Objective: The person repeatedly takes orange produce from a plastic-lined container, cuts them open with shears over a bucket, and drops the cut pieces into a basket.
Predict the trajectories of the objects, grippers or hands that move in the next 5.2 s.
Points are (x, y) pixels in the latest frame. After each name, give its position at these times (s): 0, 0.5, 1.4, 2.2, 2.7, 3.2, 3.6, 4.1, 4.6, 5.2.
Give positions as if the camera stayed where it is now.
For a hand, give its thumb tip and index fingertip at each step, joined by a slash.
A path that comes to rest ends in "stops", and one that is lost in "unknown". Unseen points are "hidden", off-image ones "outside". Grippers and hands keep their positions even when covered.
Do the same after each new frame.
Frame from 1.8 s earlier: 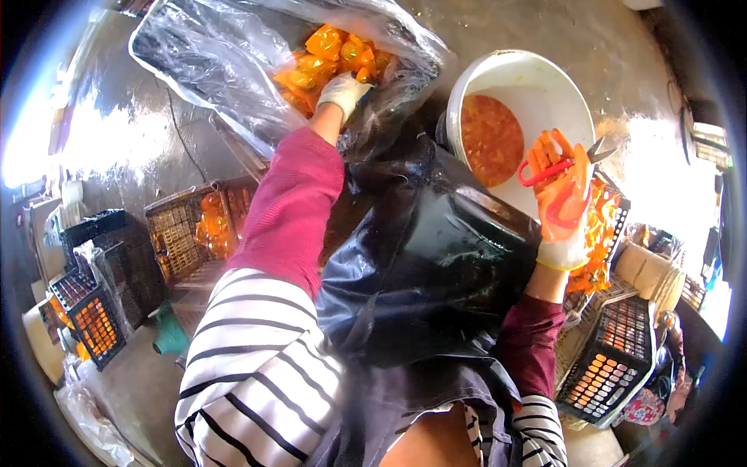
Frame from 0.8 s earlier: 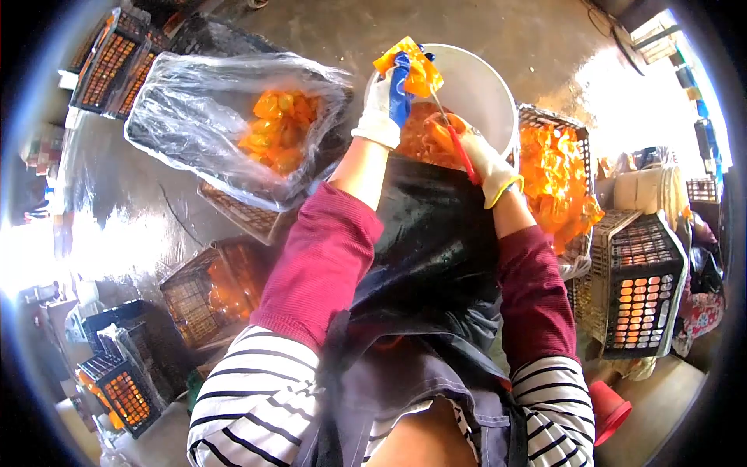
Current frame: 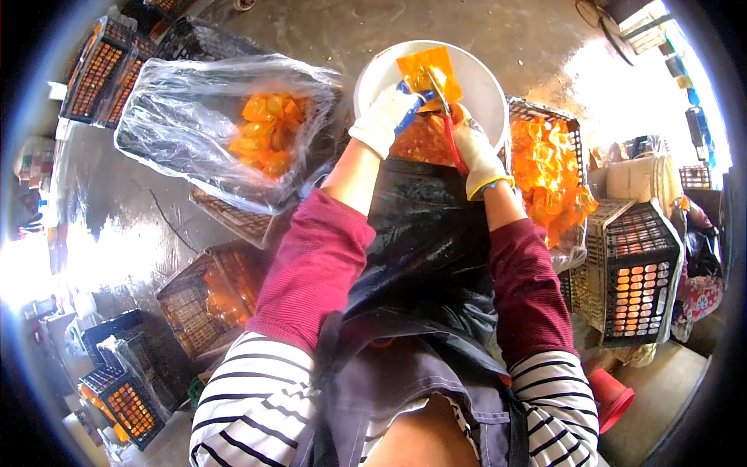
red-handled scissors: (448, 120) (447, 121) (513, 123) (505, 129) (476, 122) (440, 131) (443, 122) (444, 114) (450, 117) (449, 120)
orange food packet: (430, 77) (425, 71) (553, 97) hidden hidden hidden hidden hidden hidden hidden
orange food packet: hidden hidden hidden (268, 121) (354, 61) (406, 72) (421, 68) (421, 70) (428, 73) (432, 80)
left hand: (423, 98)/(414, 80) (418, 74)/(411, 59) (313, 104)/(306, 95) (248, 121)/(266, 110) (340, 52)/(346, 44) (385, 56)/(396, 56) (394, 58)/(403, 57) (418, 73)/(409, 59) (422, 82)/(420, 78) (413, 80)/(407, 69)
right hand: (434, 117)/(436, 110) (433, 118)/(427, 116) (529, 102)/(501, 92) (522, 100)/(492, 90) (480, 101)/(462, 99) (419, 123)/(416, 117) (426, 117)/(426, 113) (437, 114)/(437, 110) (443, 116)/(443, 113) (435, 119)/(435, 117)

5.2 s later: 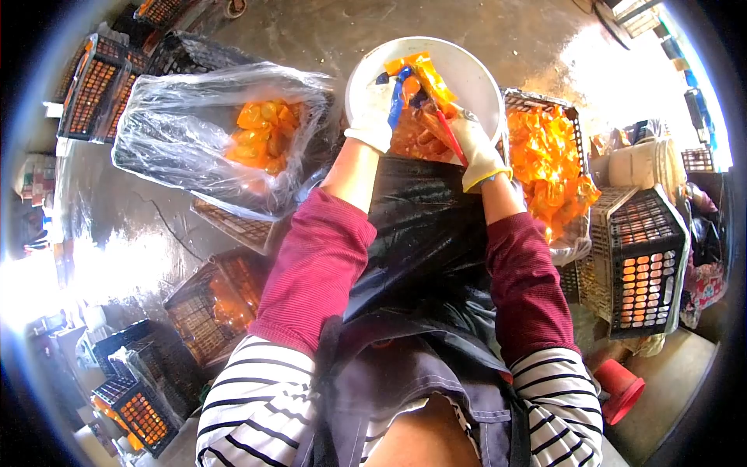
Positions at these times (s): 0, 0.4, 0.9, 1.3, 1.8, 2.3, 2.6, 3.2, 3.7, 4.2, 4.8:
red-handled scissors: (441, 117) (445, 121) (504, 125) (470, 111) (473, 114) (455, 132) (430, 122) (437, 116) stops
orange food packet: hidden hidden hidden hidden (265, 136) (355, 52) (387, 63) (415, 69) (412, 73) stops
left hand: (403, 79)/(397, 68) (416, 87)/(404, 64) (238, 129)/(243, 120) (287, 160)/(279, 162) (252, 132)/(262, 128) (348, 54)/(351, 48) (383, 62)/(378, 53) (400, 81)/(396, 65) (392, 77)/(392, 69) (397, 70)/(387, 50) (400, 77)/(393, 71)
right hand: (427, 117)/(427, 114) (443, 107)/(449, 104) (528, 98)/(484, 84) (484, 73)/(452, 71) (482, 83)/(455, 83) (443, 103)/(428, 106) (410, 125)/(408, 121) (425, 114)/(429, 106) (429, 124)/(429, 113) (426, 120)/(428, 114) (423, 118)/(427, 113)

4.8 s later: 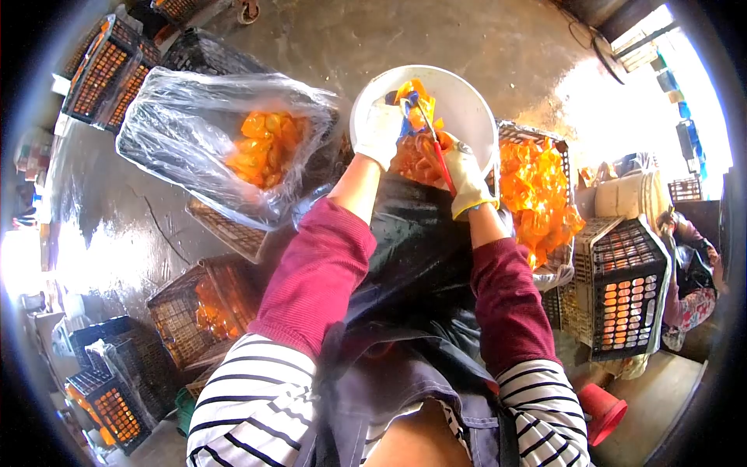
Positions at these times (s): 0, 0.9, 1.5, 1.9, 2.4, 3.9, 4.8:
red-handled scissors: (437, 145) (507, 152) (475, 130) (465, 143) (433, 157) (432, 146) (436, 137)
orange food packet: (414, 103) (547, 154) hidden hidden hidden hidden hidden
orange food packet: hidden hidden hidden (271, 129) (388, 98) (417, 103) (413, 96)
left hand: (405, 104)/(399, 97) (279, 109)/(275, 109) (287, 121)/(280, 125) (258, 120)/(272, 110) (372, 84)/(383, 85) (404, 97)/(403, 93) (375, 109)/(364, 84)
right hand: (424, 144)/(428, 140) (523, 134)/(502, 119) (490, 103)/(474, 99) (473, 116)/(451, 114) (416, 155)/(416, 151) (417, 140)/(411, 147) (431, 131)/(430, 124)

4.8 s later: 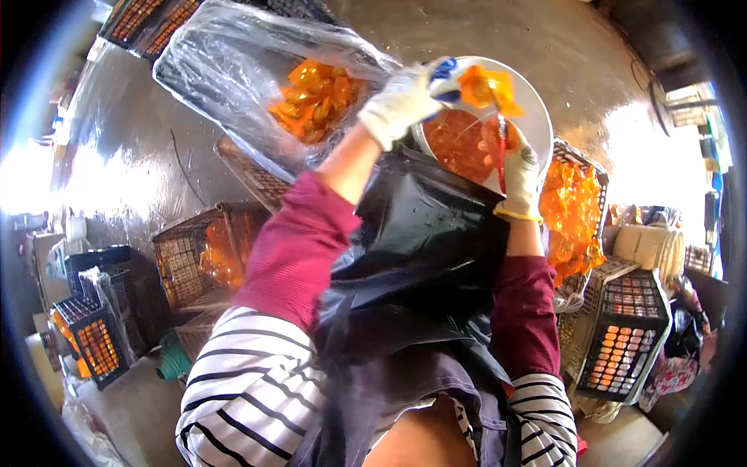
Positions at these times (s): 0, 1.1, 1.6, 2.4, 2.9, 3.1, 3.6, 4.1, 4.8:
red-handled scissors: (502, 138) (545, 151) (538, 152) (517, 155) (496, 149) (479, 151) (483, 149) (486, 145) (499, 143)
orange food packet: hidden hidden (338, 97) (405, 41) (416, 43) (449, 61) (473, 85) (485, 87) (496, 88)
left hand: (452, 92)/(446, 63) (337, 113)/(324, 97) (335, 87)/(336, 89) (413, 43)/(405, 40) (414, 34)/(420, 36) (435, 45)/(448, 43) (462, 67)/(472, 71) (487, 91)/(484, 91) (483, 103)/(479, 98)
right hand: (499, 131)/(498, 123) (563, 126)/(548, 125) (553, 131)/(532, 119) (509, 142)/(501, 137) (480, 142)/(479, 136) (463, 147)/(464, 141) (471, 147)/(471, 143) (473, 141)/(471, 140) (489, 137)/(486, 136)

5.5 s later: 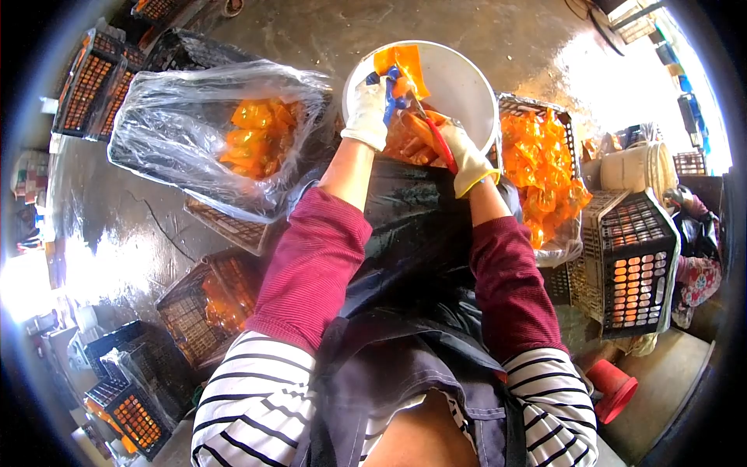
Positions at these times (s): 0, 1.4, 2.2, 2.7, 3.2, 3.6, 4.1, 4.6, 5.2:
red-handled scissors: (431, 124) (473, 113) (455, 116) (462, 123) (425, 137) (417, 131) (419, 129) stops
orange food packet: hidden hidden hidden (238, 136) (362, 78) (383, 81) (389, 87) (404, 89) (393, 80)
left hand: (395, 72)/(398, 73) (275, 153)/(265, 163) (273, 179)/(272, 156) (211, 137)/(225, 126) (345, 69)/(350, 58) (362, 62)/(379, 58) (388, 74)/(388, 70) (404, 95)/(392, 90) (394, 79)/(395, 81)
right hand: (415, 125)/(412, 121) (486, 80)/(459, 75) (473, 85)/(445, 81) (461, 99)/(441, 96) (407, 138)/(405, 129) (402, 133)/(401, 126) (405, 128)/(406, 125) (412, 124)/(417, 117) (409, 124)/(403, 128)

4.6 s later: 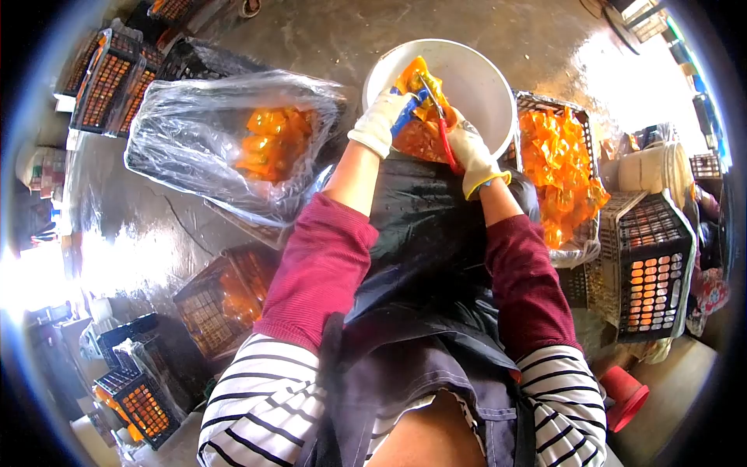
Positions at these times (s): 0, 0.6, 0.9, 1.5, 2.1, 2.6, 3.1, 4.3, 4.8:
red-handled scissors: (441, 120) (443, 123) (455, 130) (522, 126) (486, 103) (493, 110) (476, 112) (457, 115) (460, 117)
orange food packet: hidden hidden hidden hidden hidden (294, 82) (347, 61) (427, 70) (431, 68)
left hand: (422, 92)/(410, 87) (412, 76)/(413, 78) (442, 89)/(425, 69) (263, 127)/(250, 120) (283, 144)/(277, 144) (308, 91)/(295, 81) (340, 54)/(351, 52) (422, 78)/(419, 74) (428, 73)/(431, 68)
right hand: (431, 120)/(435, 114) (428, 120)/(422, 124) (437, 113)/(427, 116) (549, 108)/(514, 85) (500, 75)/(469, 67) (498, 79)/(477, 77) (469, 100)/(456, 95) (448, 116)/(450, 110) (449, 115)/(453, 109)

